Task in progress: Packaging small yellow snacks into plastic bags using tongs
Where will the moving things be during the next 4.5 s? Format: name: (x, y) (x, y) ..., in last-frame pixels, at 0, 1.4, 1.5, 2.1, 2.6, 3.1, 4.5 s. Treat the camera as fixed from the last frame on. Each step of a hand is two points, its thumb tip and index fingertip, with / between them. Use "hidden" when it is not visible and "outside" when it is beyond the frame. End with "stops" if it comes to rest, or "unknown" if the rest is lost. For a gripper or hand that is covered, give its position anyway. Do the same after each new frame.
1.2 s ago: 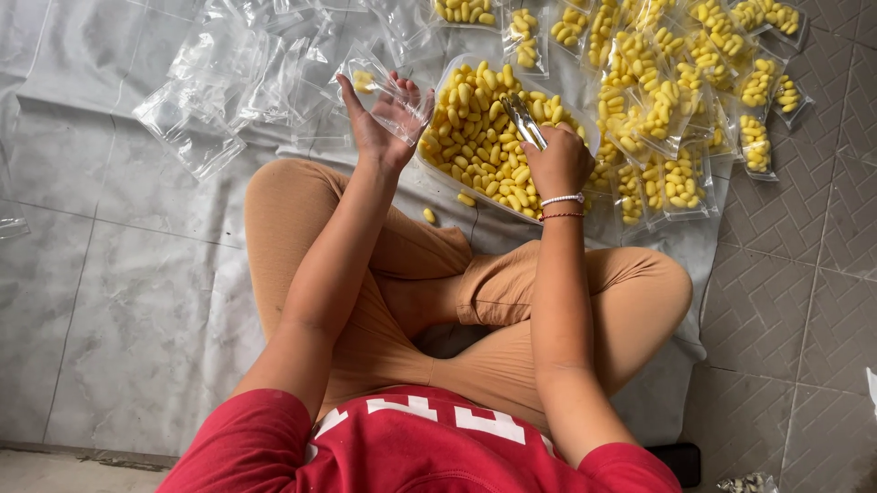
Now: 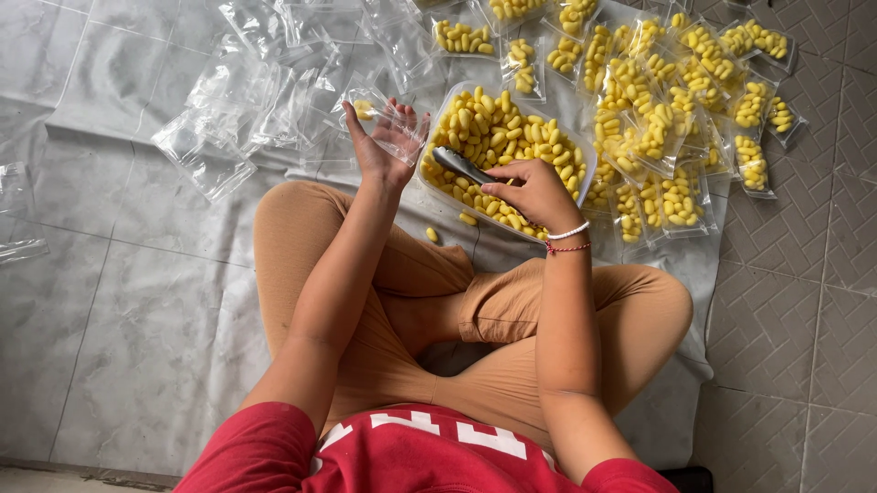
metal tongs: (469, 168) (491, 156) (525, 154) (515, 154) (521, 159) (520, 154) (461, 163)
left hand: (341, 106)/(394, 101) (352, 103)/(400, 101) (350, 103)/(400, 100) (351, 101)/(403, 100) (350, 99)/(402, 100) (350, 100)/(401, 99) (361, 99)/(408, 102)
right hand: (486, 188)/(485, 170) (497, 182)/(511, 159) (524, 175)/(538, 162) (511, 175)/(525, 168) (519, 178)/(532, 169) (520, 171)/(529, 162) (475, 186)/(486, 168)

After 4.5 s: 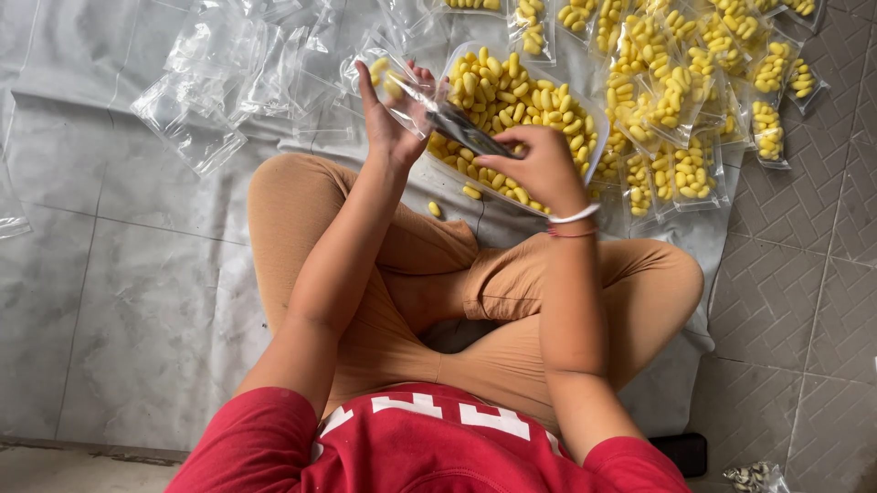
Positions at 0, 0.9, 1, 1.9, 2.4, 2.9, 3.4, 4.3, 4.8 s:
metal tongs: (469, 134) (531, 137) (532, 134) (462, 134) (494, 136) (529, 158) (528, 147) (463, 138) (497, 139)
small clear plastic bag: (400, 89) (397, 87) (398, 85) (445, 115) (411, 95) (402, 91) (400, 90) (438, 112) (418, 96)
left hand: (359, 63)/(410, 66) (353, 63)/(401, 66) (354, 63)/(402, 67) (403, 76)/(453, 88) (366, 71)/(423, 68) (354, 67)/(410, 63) (354, 67)/(406, 65) (396, 80)/(453, 87) (369, 71)/(430, 69)
right hand: (484, 159)/(495, 139) (528, 155)/(546, 153) (529, 152)/(545, 149) (466, 155)/(481, 140) (507, 162)/(520, 137) (529, 171)/(549, 172) (531, 163)/(545, 156) (469, 159)/(481, 140) (506, 167)/(521, 141)

